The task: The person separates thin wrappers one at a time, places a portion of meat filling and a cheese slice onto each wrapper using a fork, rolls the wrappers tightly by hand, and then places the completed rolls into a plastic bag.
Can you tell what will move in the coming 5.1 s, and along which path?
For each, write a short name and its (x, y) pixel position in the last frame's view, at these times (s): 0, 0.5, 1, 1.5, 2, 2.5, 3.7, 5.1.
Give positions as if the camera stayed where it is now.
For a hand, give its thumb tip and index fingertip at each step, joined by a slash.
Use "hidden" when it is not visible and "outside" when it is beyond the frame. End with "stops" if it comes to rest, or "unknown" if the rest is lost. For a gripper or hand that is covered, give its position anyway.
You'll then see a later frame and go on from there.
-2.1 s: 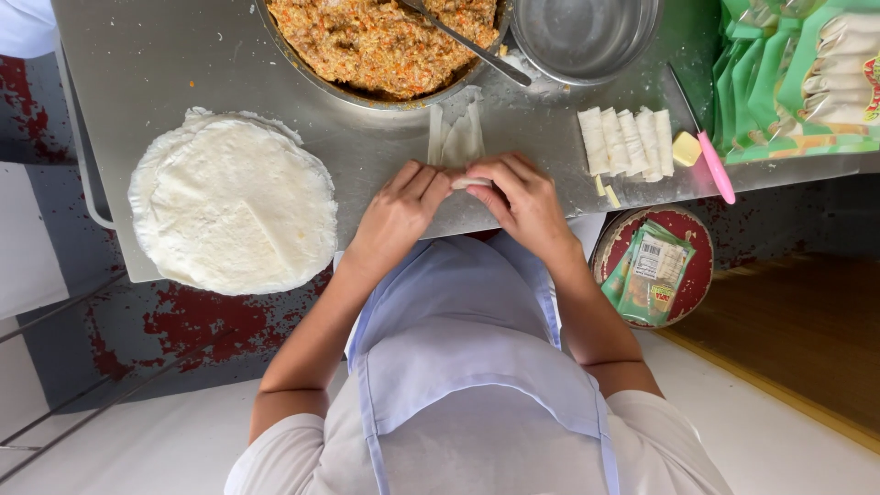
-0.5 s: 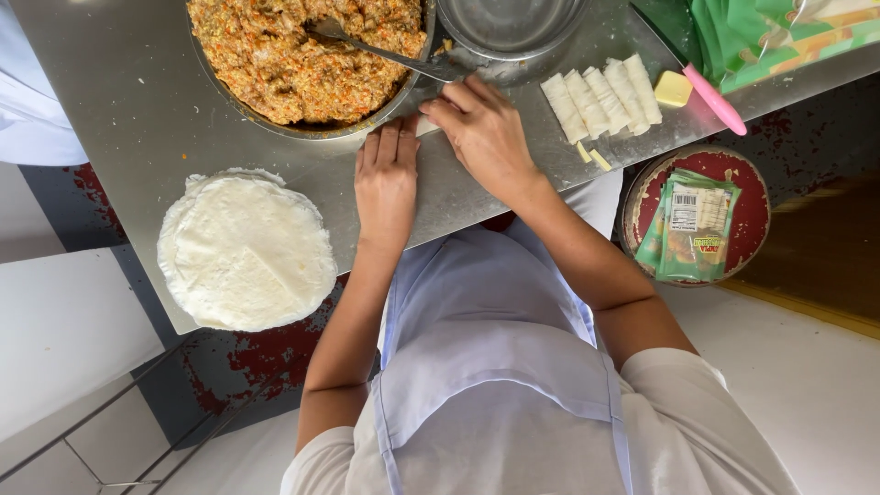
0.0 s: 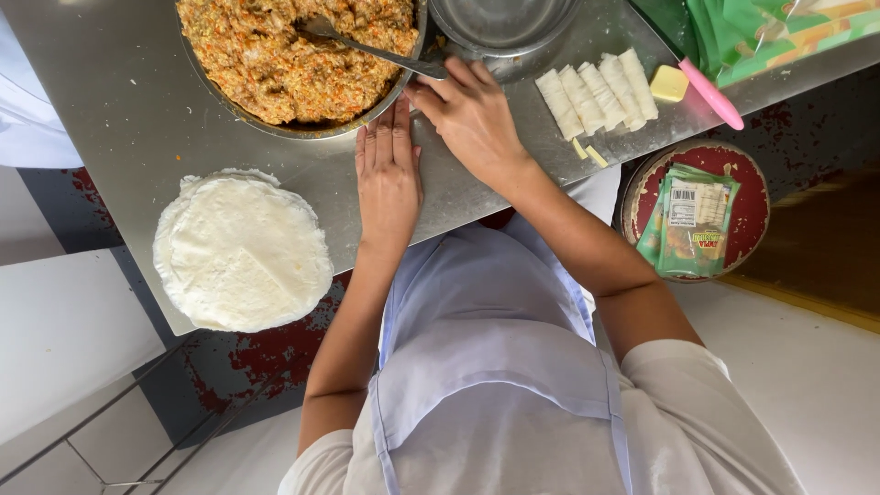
green printed plastic bag: (697, 223) (697, 223) (697, 223) (697, 223) (697, 223) (723, 225) (455, 184) (407, 207)
white spring roll: (411, 102) (425, 165) (526, 135) (534, 114) (538, 124) (538, 124) (538, 124) (520, 141)
left hand: (416, 146)/(402, 107) (428, 166)/(414, 138) (478, 201)/(477, 171) (490, 212)/(499, 197) (507, 218)/(520, 207) (503, 233)/(517, 221) (478, 236)/(445, 163) (543, 148)/(515, 116)
right hand: (425, 97)/(417, 95) (433, 172)/(430, 162) (538, 152)/(543, 145) (544, 131)/(557, 124) (745, 282)/(738, 289) (756, 241)/(750, 238) (527, 218)/(538, 180) (562, 142)/(570, 133)

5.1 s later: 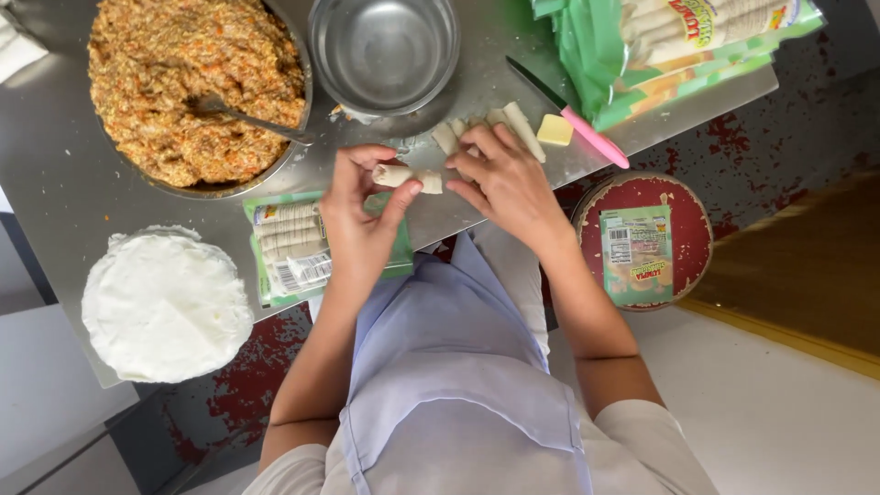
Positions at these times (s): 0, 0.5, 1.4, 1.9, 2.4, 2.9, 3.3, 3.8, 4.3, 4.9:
white spring roll: (408, 179) (394, 193) (421, 203) (375, 207) (371, 212) (400, 231) (402, 232) (426, 247) (367, 239) hidden
white spring roll: (448, 142) (461, 150) (444, 191) (395, 194) (397, 203) (422, 214) (418, 216) (434, 232) (379, 225) hidden
white spring roll: (462, 131) (462, 131) (462, 131) (462, 131) (466, 150) (440, 199) (421, 201) (432, 218) (376, 213) hidden
left hand: (421, 185)/(387, 157) (383, 191)/(368, 156) (421, 214)/(388, 145) (347, 183)/(355, 153) (371, 190)/(356, 154) (402, 213)/(385, 165) (372, 221)/(380, 173) (289, 262)/(266, 216) (331, 257)/(284, 207) (334, 259)/(285, 208)
right hand: (450, 177)/(456, 169) (470, 160)/(462, 129) (425, 223)/(438, 182) (471, 172)/(474, 150) (455, 163)/(457, 138) (417, 213)/(420, 181) (386, 261)/(402, 186) (417, 249)/(411, 208) (351, 257)/(340, 202) (363, 241)/(374, 213)

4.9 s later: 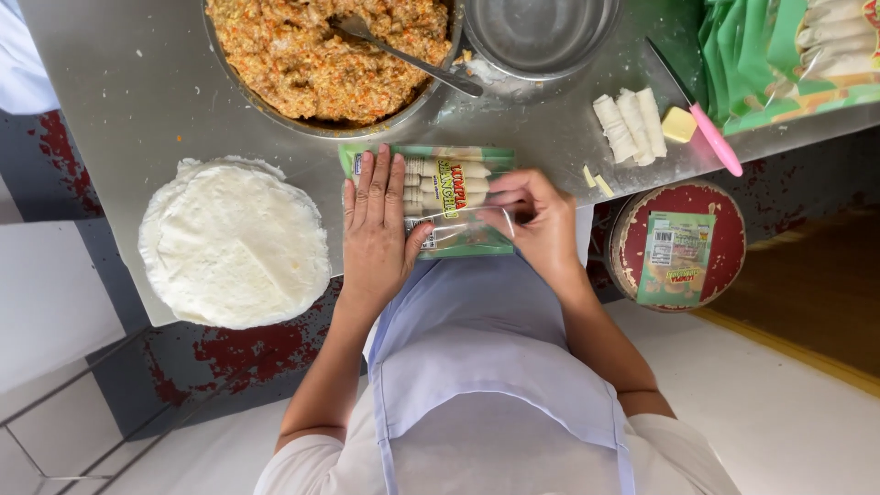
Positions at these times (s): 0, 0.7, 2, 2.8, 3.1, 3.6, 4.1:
white spring roll: (613, 128) (613, 128) (613, 128) (613, 128) (613, 128) (603, 128) (561, 197)
left hand: (440, 223)/(399, 160) (443, 224)/(405, 160) (464, 250)/(447, 180) (468, 250)/(451, 182) (473, 256)/(454, 183) (586, 268)/(588, 209) (571, 196)/(567, 157)
right hand: (476, 209)/(495, 181) (445, 201)/(442, 135) (530, 216)/(516, 152) (526, 228)/(528, 161) (638, 155)/(656, 141) (610, 151)/(621, 139) (647, 169)/(666, 153)

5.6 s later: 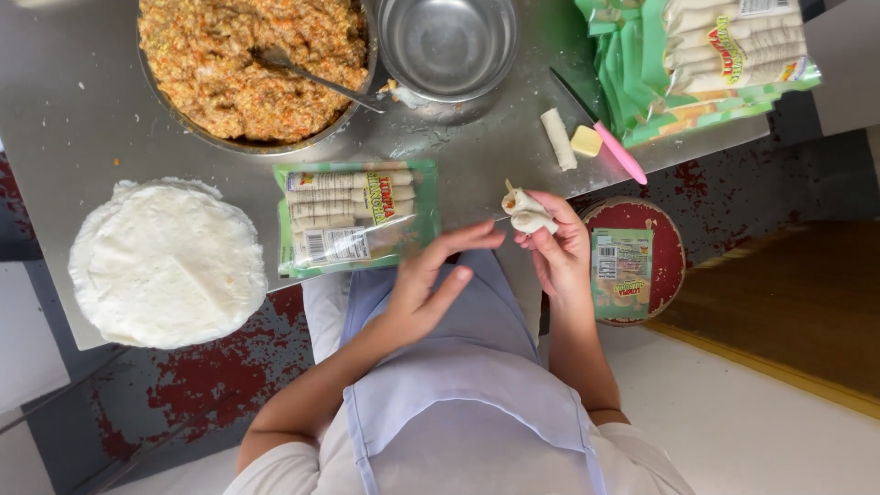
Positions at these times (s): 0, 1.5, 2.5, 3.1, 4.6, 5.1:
white spring roll: (533, 221) (476, 271) (484, 271) (483, 263) (519, 262) (508, 257)
white spring roll: (524, 205) (497, 274) (505, 272) (505, 267) (539, 267) (525, 265)
left hand: (467, 267)/(482, 222) (465, 287)/(453, 284) (472, 284)/(472, 270) (469, 271)/(473, 268) (492, 279)/(510, 277) (497, 262)/(496, 259)
right hand: (538, 228)/(530, 191) (512, 278)/(476, 256) (516, 270)/(479, 248) (516, 268)/(479, 246) (550, 268)/(513, 243) (537, 267)/(503, 241)

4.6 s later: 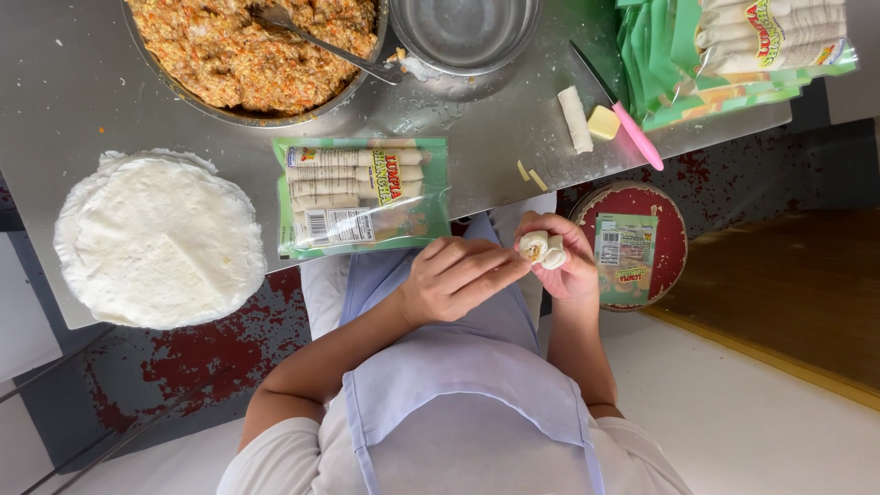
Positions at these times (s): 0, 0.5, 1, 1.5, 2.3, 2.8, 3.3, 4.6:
white spring roll: (533, 247) (522, 242) (516, 243) (509, 243) (515, 238) (515, 237) (516, 246) (516, 252)
white spring roll: (553, 253) (539, 250) (535, 253) (530, 249) (533, 246) (532, 245) (536, 251) (517, 239)
left hand: (509, 266)/(528, 264) (515, 248)/(513, 245) (509, 252)/(513, 250) (509, 251)/(497, 235) (506, 245)/(503, 236) (503, 242)/(511, 236) (509, 248)/(516, 232) (499, 262)/(502, 222)
right hand: (563, 254)/(525, 227) (550, 253)/(514, 224) (547, 252)/(507, 225) (544, 252)/(506, 224) (543, 249)/(508, 218) (543, 247)/(508, 215) (546, 251)/(510, 219) (509, 259)/(513, 226)

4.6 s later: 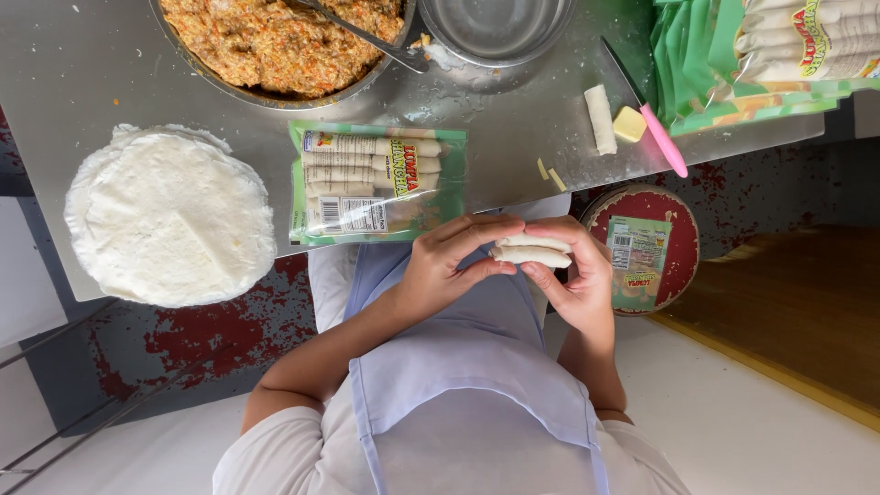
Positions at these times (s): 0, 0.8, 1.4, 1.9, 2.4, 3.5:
white spring roll: (532, 256) (512, 253) (506, 249) (497, 244) (514, 246) (524, 246)
white spring roll: (533, 242) (514, 243) (523, 238) (516, 239) (527, 236) (578, 103)
left hand: (514, 265)/(521, 224) (510, 268)/(517, 224) (515, 261)/(516, 208) (508, 252)/(513, 218) (515, 256)/(517, 202) (524, 251)/(527, 219)
right hand: (524, 263)/(531, 228) (504, 269)/(522, 240) (534, 243)/(534, 226) (521, 260)/(521, 243) (532, 257)/(534, 228) (607, 132)/(619, 102)

